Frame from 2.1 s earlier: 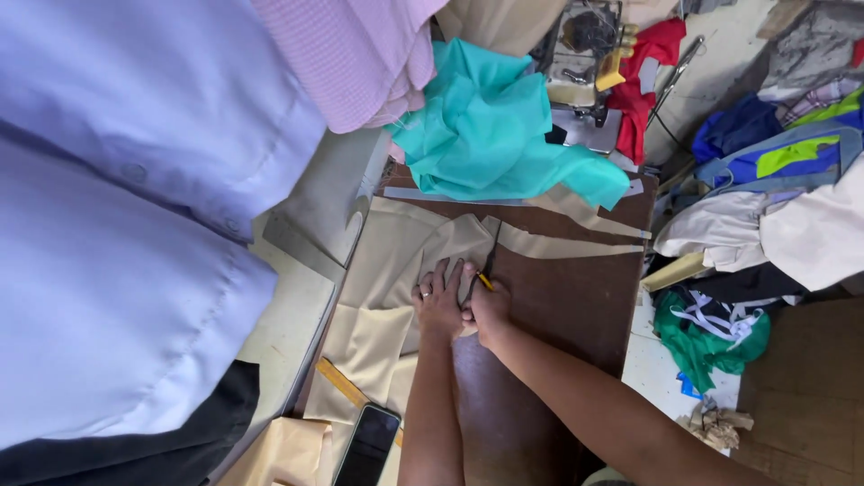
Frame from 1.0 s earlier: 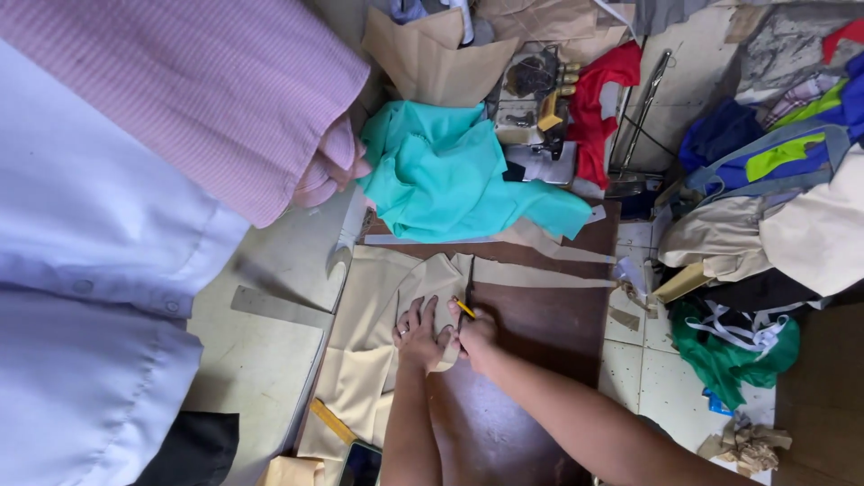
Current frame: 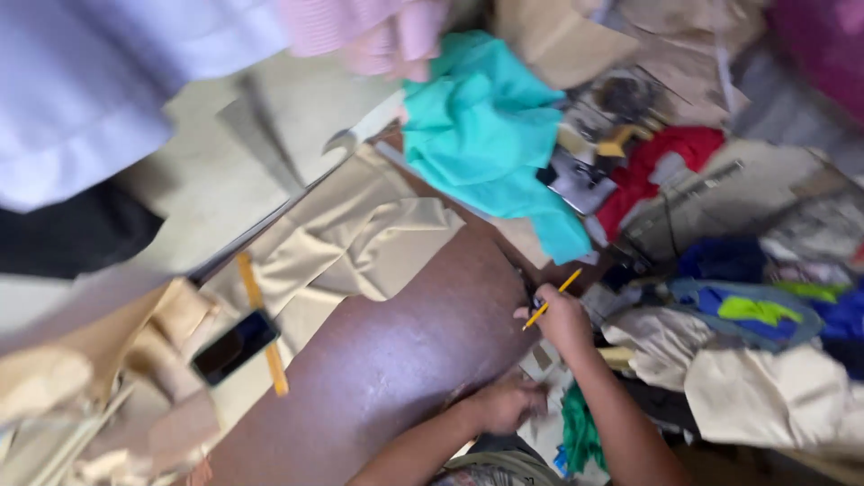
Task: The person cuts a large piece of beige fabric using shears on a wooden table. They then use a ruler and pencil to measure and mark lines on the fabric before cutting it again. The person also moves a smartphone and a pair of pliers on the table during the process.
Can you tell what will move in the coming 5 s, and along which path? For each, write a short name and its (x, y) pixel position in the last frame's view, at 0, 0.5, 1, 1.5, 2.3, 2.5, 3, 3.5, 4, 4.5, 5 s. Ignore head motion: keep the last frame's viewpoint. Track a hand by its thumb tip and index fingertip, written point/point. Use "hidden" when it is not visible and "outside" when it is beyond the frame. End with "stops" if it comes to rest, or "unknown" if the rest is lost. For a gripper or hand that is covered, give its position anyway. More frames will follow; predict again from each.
black tailor's shears: (527, 286) (510, 258) stops
yellow pencil: (552, 298) (466, 257) (450, 323) (381, 409) (538, 217) (507, 214) (385, 213) (328, 303) (321, 406) (428, 307) (394, 206)
large beige fabric: (317, 270) (317, 270) (340, 299) (335, 360) (354, 349) (357, 351) (348, 353) (290, 357) (302, 373) (291, 414) (308, 370)
black smartphone: (235, 347) (235, 347) (235, 347) (235, 347) (235, 347) (235, 347) (235, 347) (235, 347) (299, 418) (438, 361) (438, 361)
green-handled pliers: hidden outside outside outside (508, 203) (511, 207) (520, 217) stops
brown paper pattern: (128, 364) (128, 364) (128, 364) (128, 364) (128, 364) (128, 364) (110, 408) (95, 410) outside stops
left hand: (533, 410)/(545, 414) outside outside outside (256, 418)/(244, 407) (237, 445)/(217, 430) (186, 418)/(169, 421) (152, 456)/(128, 455) outside (215, 464)/(200, 448) (178, 385)/(153, 370)
right hand: (515, 314)/(540, 302) (445, 275)/(451, 260) (434, 343)/(424, 314) (352, 439)/(360, 395) (502, 224)/(521, 200) (480, 210)/(493, 191) (373, 226)/(372, 218) (310, 305)/(310, 296) (317, 435)/(284, 400) (410, 333)/(402, 302) (382, 217)/(373, 192)

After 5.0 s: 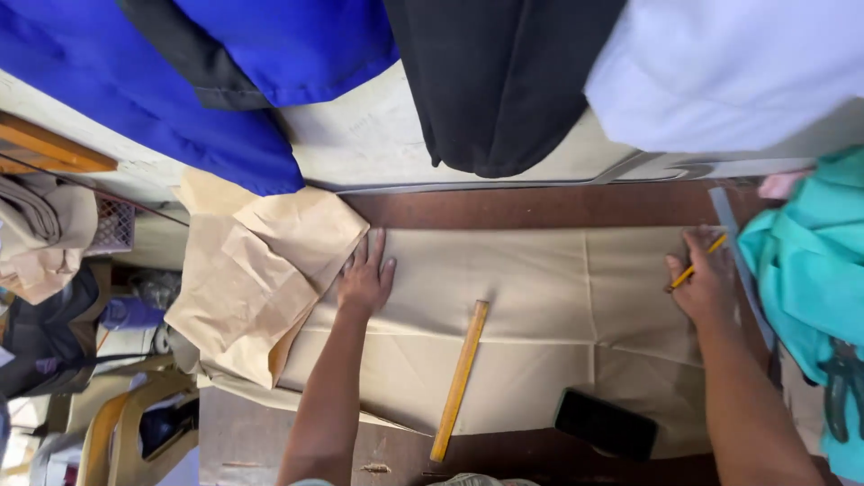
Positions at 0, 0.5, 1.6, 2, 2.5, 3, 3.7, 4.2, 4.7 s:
yellow pencil: (697, 262) (692, 231) (683, 359) (403, 261) (394, 249) (433, 251) (681, 259) (624, 449) (655, 362)
large beige fabric: (486, 331) (493, 313) (467, 340) (428, 341) (424, 327) (458, 338) (466, 316) (474, 307) (474, 307)
black smartphone: (606, 424) (606, 424) (606, 424) (606, 424) (606, 424) (606, 424) (606, 424) (593, 423) (620, 345)
brown paper pattern: (257, 270) (257, 270) (257, 270) (257, 270) (257, 270) (245, 281) (209, 244) (246, 252) (246, 252)
left hand: (391, 260)/(379, 230) (383, 214)/(368, 198) (261, 435)/(240, 434) (226, 431)/(215, 423) (186, 452)/(194, 462) (284, 382)/(276, 373) (330, 227)/(304, 200) (466, 372)/(455, 330) (492, 397)/(484, 354)
right hand: (669, 259)/(685, 231) (668, 227)/(691, 198) (641, 346)/(670, 335) (389, 273)/(379, 250) (380, 258)/(378, 237) (418, 256)/(419, 229) (658, 251)/(682, 229) (590, 453)/(608, 410) (617, 373)/(634, 331)

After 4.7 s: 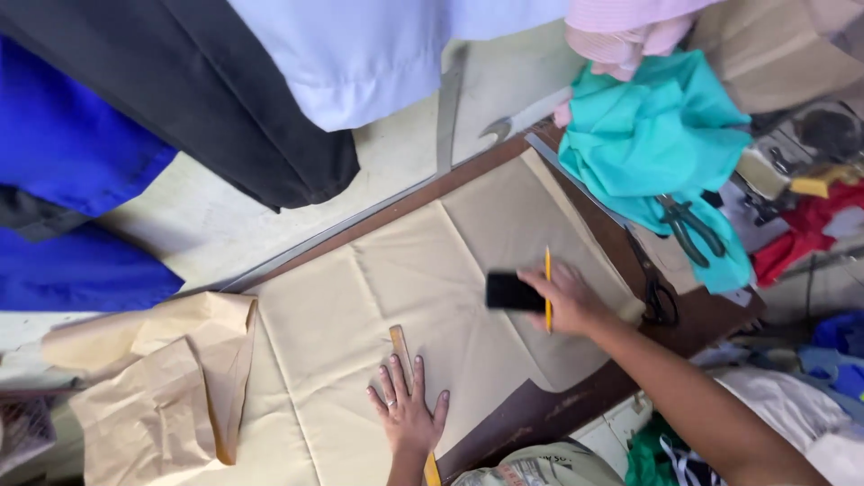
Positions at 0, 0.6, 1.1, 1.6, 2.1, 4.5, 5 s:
yellow pencil: (548, 289) (523, 179) (670, 321) (651, 306) (666, 280) hidden hidden
large beige fabric: (391, 317) (391, 317) (391, 317) (391, 317) (417, 340) (366, 336) (376, 339)
black smartphone: (521, 292) (492, 185) (503, 188) stops
wooden ruler: (414, 408) (414, 408) (425, 366) (462, 265) (441, 266) (408, 228) (408, 228)
left hand: (445, 392)/(416, 358) (445, 385)/(416, 350) (440, 363)/(437, 335) (505, 332)/(500, 310) (421, 305)/(396, 285) outside outside
right hand: (531, 315)/(519, 274) (509, 205)/(505, 173) (634, 320)/(652, 295) (631, 303)/(640, 292) (636, 285)/(645, 264) unknown

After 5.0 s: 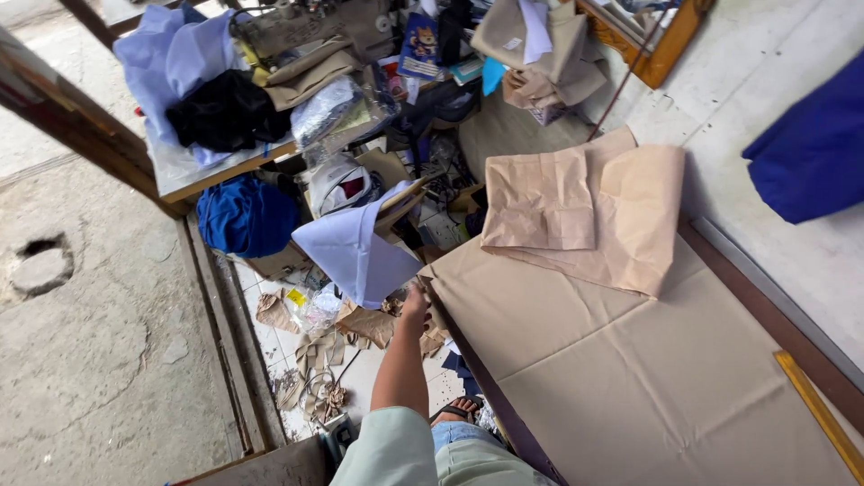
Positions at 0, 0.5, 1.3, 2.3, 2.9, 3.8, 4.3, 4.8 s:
large beige fabric: (648, 378) (683, 450) outside stops
brown paper pattern: (583, 209) (583, 209) (700, 366) (727, 430) (703, 367) (726, 443) (696, 437) (704, 451)
left hand: (415, 276)/(415, 286) (424, 253)/(416, 260) outside (650, 362)/(652, 347) (604, 395)/(627, 356) (602, 384)/(593, 335) (540, 376)/(545, 360) (555, 399)/(563, 368)

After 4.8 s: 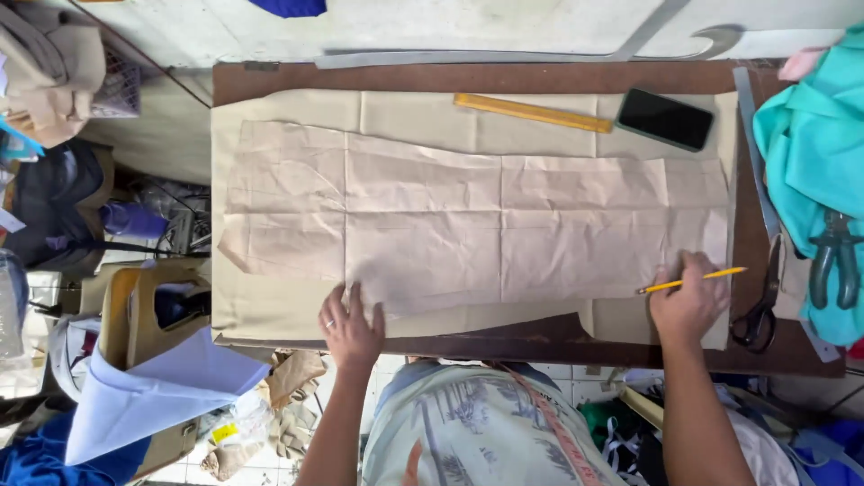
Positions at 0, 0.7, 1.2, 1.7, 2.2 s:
yellow pencil: (691, 279) (697, 278) (706, 275) (669, 292) (675, 294)
brown paper pattern: (473, 223) (469, 225) (453, 221) (457, 224) (481, 226)
left hand: (378, 306)/(360, 281) (311, 270)/(272, 243) (301, 262)/(252, 241) (303, 260)/(309, 244) (357, 298)/(343, 249)
right hand: (667, 271)/(685, 256) (673, 266)/(701, 253) (678, 265)/(703, 250) (644, 280)/(671, 261) (649, 286)/(672, 264)

